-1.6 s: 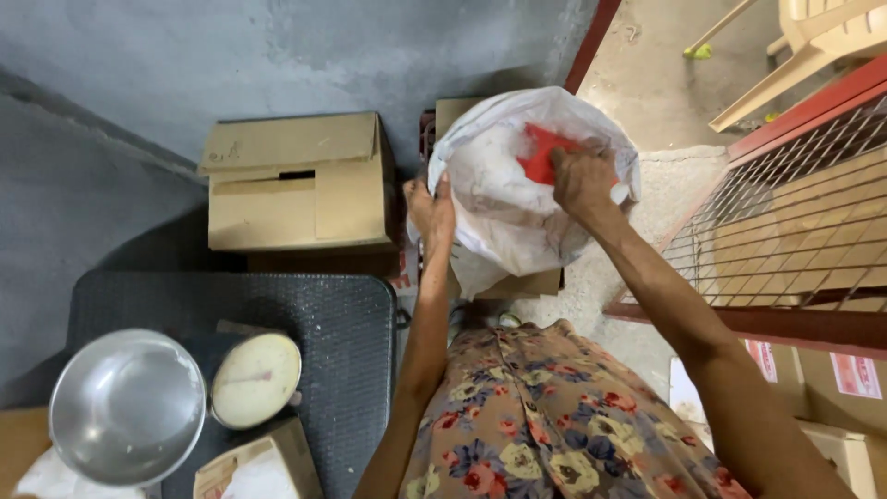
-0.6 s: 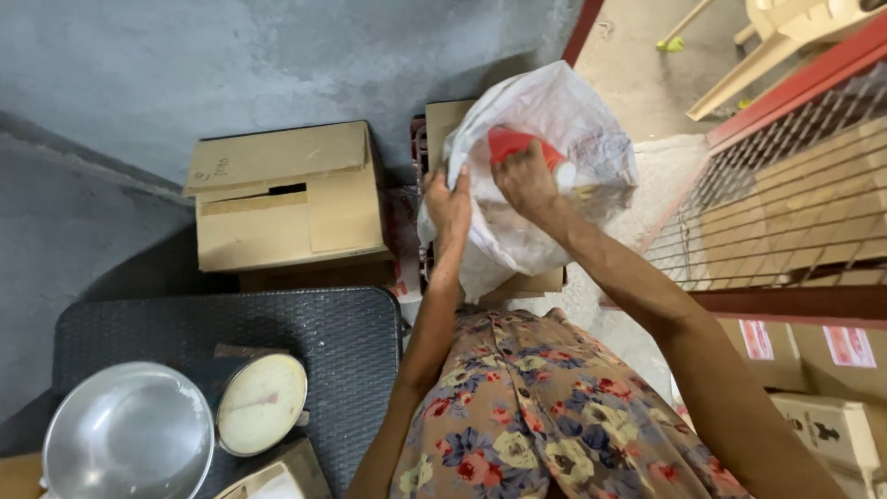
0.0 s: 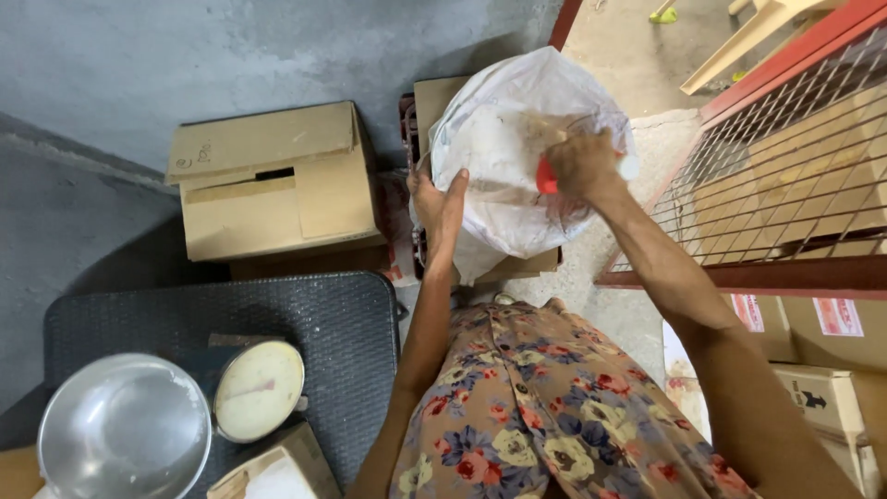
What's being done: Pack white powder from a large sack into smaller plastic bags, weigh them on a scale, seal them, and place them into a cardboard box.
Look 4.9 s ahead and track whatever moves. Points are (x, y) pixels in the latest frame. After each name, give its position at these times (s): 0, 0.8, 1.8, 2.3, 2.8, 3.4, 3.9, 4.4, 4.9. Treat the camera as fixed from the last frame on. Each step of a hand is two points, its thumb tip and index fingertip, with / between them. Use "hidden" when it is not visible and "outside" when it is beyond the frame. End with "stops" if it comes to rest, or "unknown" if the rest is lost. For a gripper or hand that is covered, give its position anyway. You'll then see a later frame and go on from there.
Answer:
red plastic scoop: (550, 173) (537, 178) (562, 193) (568, 199) (544, 184) (514, 199) (528, 175) (489, 190) (491, 177)
large white sack of powder: (527, 159) (522, 159) (520, 169) (522, 168) (518, 165) (515, 158) (517, 171) (528, 173) (520, 177)
left hand: (465, 173)/(433, 156) (454, 182)/(431, 155) (450, 187)/(433, 160) (459, 184)/(448, 153) (461, 192)/(432, 170) (456, 174)/(457, 161) (440, 198)/(441, 185) (456, 206)/(454, 193) (440, 201)/(426, 186)
right hand: (567, 165)/(566, 166) (553, 182)/(554, 177) (576, 169)/(571, 170) (585, 202)/(579, 187) (565, 189)/(568, 171) (517, 207)/(515, 187) (542, 181)/(550, 174) (501, 200)/(504, 182) (514, 191)/(524, 184)

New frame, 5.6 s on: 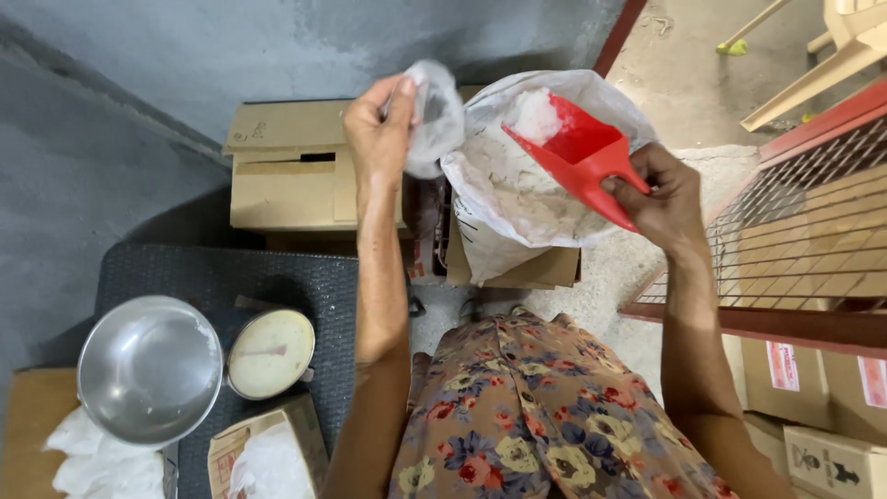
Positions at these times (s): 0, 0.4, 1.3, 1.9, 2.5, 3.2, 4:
red plastic scoop: (582, 155) (620, 168) (581, 159) (610, 154) (561, 183) (510, 173) (575, 150)
small clear plastic bag: (432, 119) (586, 82) (540, 150) (525, 145) (406, 134) (418, 176) (407, 183)
left hand: (410, 84)/(415, 74) (598, 78)/(607, 69) (538, 108)/(547, 107) (495, 105)/(502, 101) (321, 100)/(338, 82) (352, 152)/(367, 143) (341, 163)/(356, 143)
right hand: (608, 183)/(624, 179) (642, 195)/(664, 191) (619, 165)/(603, 166) (652, 176)/(654, 169) (582, 172)/(586, 176) (517, 177)/(523, 160) (608, 170)/(622, 166)

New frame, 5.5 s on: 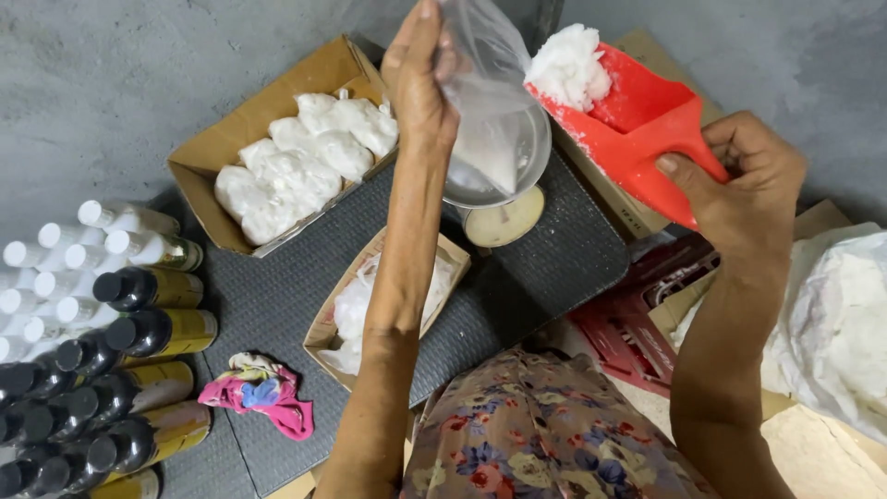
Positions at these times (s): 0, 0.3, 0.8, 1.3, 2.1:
red plastic scoop: (638, 132) (635, 130) (595, 136) (530, 163) (502, 129)
small clear plastic bag: (485, 100) (477, 72) (472, 139) (473, 142) (469, 149)
left hand: (428, 16)/outside (426, 15)/outside (434, 106)/(446, 104) (468, 115)/(472, 108) (429, 108)/(442, 103)
right hand: (663, 156)/(688, 157) (662, 155)/(685, 153) (626, 160)/(642, 148) (548, 176)/(561, 167) (538, 120)/(514, 123)

